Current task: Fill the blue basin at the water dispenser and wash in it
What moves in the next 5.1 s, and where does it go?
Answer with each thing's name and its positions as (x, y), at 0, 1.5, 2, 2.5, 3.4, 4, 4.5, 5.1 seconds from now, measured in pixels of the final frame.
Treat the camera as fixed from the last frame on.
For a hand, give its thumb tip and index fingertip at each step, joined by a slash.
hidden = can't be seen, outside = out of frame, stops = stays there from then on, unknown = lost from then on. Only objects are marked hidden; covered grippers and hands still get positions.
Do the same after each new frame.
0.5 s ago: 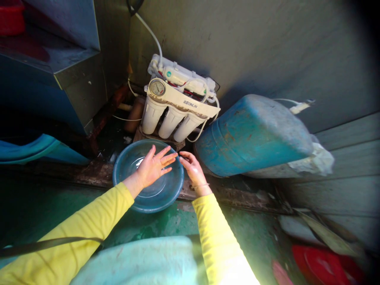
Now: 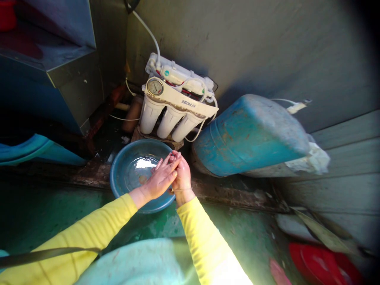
left hand: (177, 173)/(184, 160) (169, 154)/(167, 147) (153, 144)/(156, 154) (159, 146)/(167, 146) (158, 145)/(161, 148) (160, 151)/(162, 153) (161, 150)/(161, 152) (162, 153)/(159, 156)

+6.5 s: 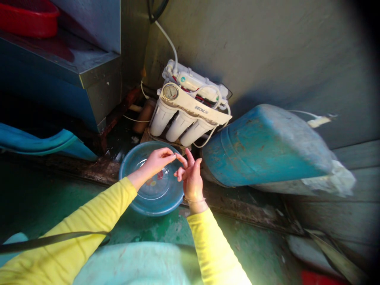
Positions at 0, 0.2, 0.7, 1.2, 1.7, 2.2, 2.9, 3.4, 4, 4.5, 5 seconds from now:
left hand: (177, 156)/(175, 159) (176, 156)/(176, 159) (176, 155)/(178, 159) (177, 154)/(182, 166) (170, 149)/(179, 162) (179, 157)/(181, 157) (183, 158)/(179, 161) (184, 163)/(185, 156) (184, 162)/(182, 165) stops
right hand: (200, 159)/(186, 149) (202, 159)/(186, 150) (203, 158)/(188, 149) (182, 163)/(180, 164) (204, 157)/(200, 169) (214, 156)/(197, 150) (198, 159)/(180, 148) (205, 159)/(185, 149) (208, 159)/(188, 146) (207, 159)/(188, 146) (188, 160)/(185, 155)

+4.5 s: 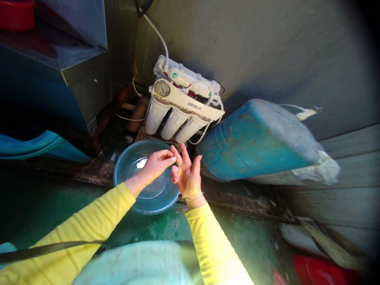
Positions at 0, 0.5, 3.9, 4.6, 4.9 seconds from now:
left hand: (177, 158)/(175, 161) (177, 156)/(175, 159) (160, 152)/(157, 162) (170, 163)/(176, 157) (170, 174)/(176, 165)
right hand: (200, 155)/(181, 143) (181, 157)/(178, 152) (152, 144)/(142, 150) (173, 155)/(168, 157) (178, 153)/(169, 157)

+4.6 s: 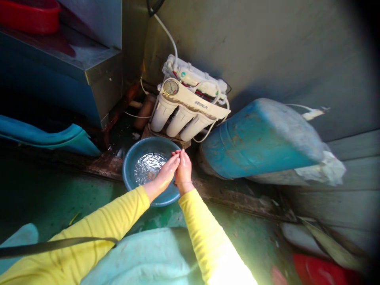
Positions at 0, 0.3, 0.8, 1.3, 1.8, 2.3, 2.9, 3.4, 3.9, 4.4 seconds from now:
left hand: (180, 157)/(184, 153) (179, 168)/(184, 160) (180, 165)/(185, 153) (178, 166)/(181, 153) (176, 170)/(186, 160) (171, 168)/(180, 160) (170, 167)/(178, 159) (171, 170)/(183, 162) stops
right hand: (182, 150)/(177, 152) (186, 149)/(178, 152) (186, 151)/(182, 148) (182, 153)/(179, 147) (186, 152)/(180, 160) (177, 159)/(174, 158) (179, 156)/(175, 155) (183, 155)/(178, 163) (181, 156)/(178, 160) (188, 153)/(180, 161)

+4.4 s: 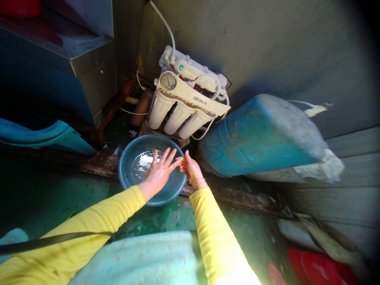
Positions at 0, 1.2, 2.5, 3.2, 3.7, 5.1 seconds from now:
left hand: (165, 169)/(180, 160) (172, 153)/(176, 145) (170, 142)/(175, 136) (178, 148)/(179, 153) (186, 162)/(188, 165) (182, 165)/(191, 161)
right hand: (185, 151)/(177, 160) (187, 152)/(187, 160) (175, 157)/(173, 157) (201, 146)/(185, 147) (209, 148)/(191, 134) (205, 153)/(196, 134)

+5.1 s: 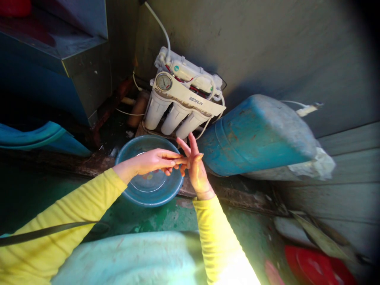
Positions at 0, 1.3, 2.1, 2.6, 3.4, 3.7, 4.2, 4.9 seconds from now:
left hand: (178, 165)/(186, 161) (173, 147)/(174, 149) (175, 151)/(174, 144) (161, 138)/(171, 146) (169, 146)/(173, 139) (170, 143)/(172, 139) (172, 146)/(172, 145) (165, 141)/(162, 148)
right hand: (199, 153)/(191, 134) (184, 151)/(177, 139) (187, 150)/(174, 140) (179, 150)/(172, 140) (179, 150)/(178, 149) (185, 147)/(180, 148) (195, 144)/(174, 141) (187, 146)/(166, 142)

